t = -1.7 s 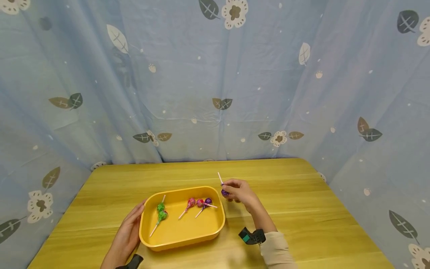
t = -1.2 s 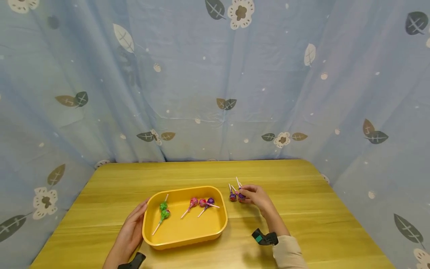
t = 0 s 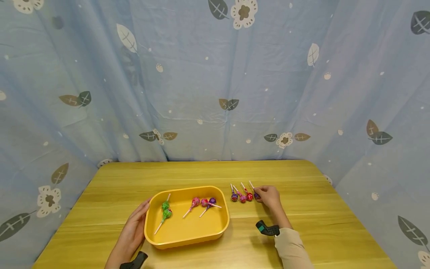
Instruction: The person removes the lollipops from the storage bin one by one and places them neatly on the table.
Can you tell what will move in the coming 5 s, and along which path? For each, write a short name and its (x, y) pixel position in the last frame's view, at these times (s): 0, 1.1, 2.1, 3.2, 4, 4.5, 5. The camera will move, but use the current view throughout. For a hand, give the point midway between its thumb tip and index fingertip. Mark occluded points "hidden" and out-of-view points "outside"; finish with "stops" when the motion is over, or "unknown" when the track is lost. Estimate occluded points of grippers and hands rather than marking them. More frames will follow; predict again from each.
right hand: (253, 190) (254, 190) (254, 186) (209, 186) (180, 194) (169, 202) (163, 210)

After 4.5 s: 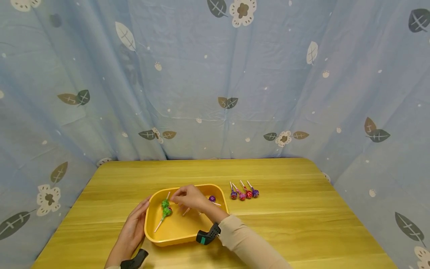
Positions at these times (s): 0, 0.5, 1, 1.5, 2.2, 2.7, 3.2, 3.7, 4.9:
green lollipop: (165, 215) (165, 215) (164, 219) (165, 219) (170, 220) (177, 214) (190, 204) (206, 194) (251, 181)
right hand: (169, 200) (163, 208) (162, 213) (163, 214) (168, 213) (176, 208) (191, 199) (209, 190) (255, 180)

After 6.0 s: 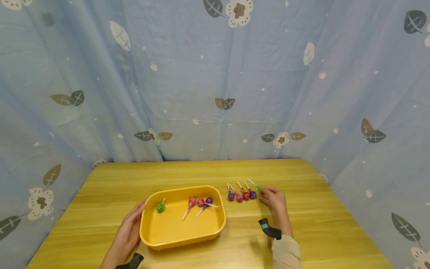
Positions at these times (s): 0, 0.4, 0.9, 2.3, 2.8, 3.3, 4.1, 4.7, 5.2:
right hand: (261, 188) (261, 190) (260, 191) (259, 187) (242, 182) (216, 182) (178, 190) (160, 201) (158, 205)

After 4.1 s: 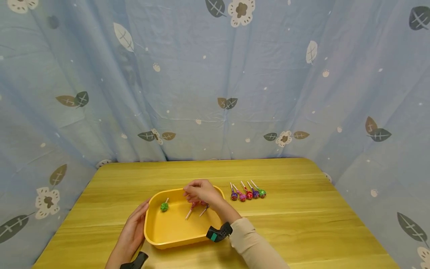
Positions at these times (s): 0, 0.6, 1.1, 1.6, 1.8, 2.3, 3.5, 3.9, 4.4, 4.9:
green lollipop: (165, 205) (165, 205) (164, 212) (157, 220) (156, 221) (166, 213) (197, 204) (205, 200) (217, 195) (231, 192)
right hand: (181, 189) (164, 200) (162, 204) (154, 216) (154, 217) (162, 211) (195, 202) (203, 198) (216, 192) (232, 189)

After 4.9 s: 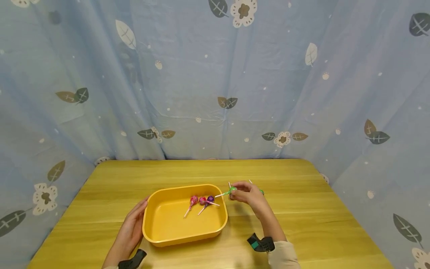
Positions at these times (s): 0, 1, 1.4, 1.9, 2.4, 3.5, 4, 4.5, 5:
green lollipop: (230, 191) (258, 186) (263, 186) (265, 190) stops
right hand: (230, 189) (261, 186) (265, 186) (267, 189) (266, 190) (261, 182) (237, 182) (211, 185) (193, 190)

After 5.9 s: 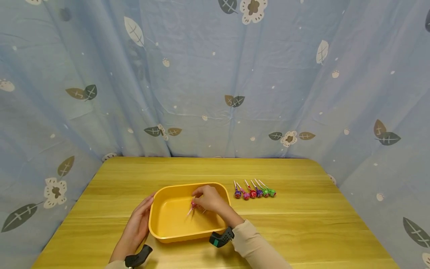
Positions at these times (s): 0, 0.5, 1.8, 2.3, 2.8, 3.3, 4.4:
pink lollipop: (193, 205) (193, 207) (200, 203) (206, 198) (217, 193) (228, 187) (268, 182)
right hand: (190, 200) (188, 204) (198, 202) (205, 196) (215, 190) (228, 185) (269, 179)

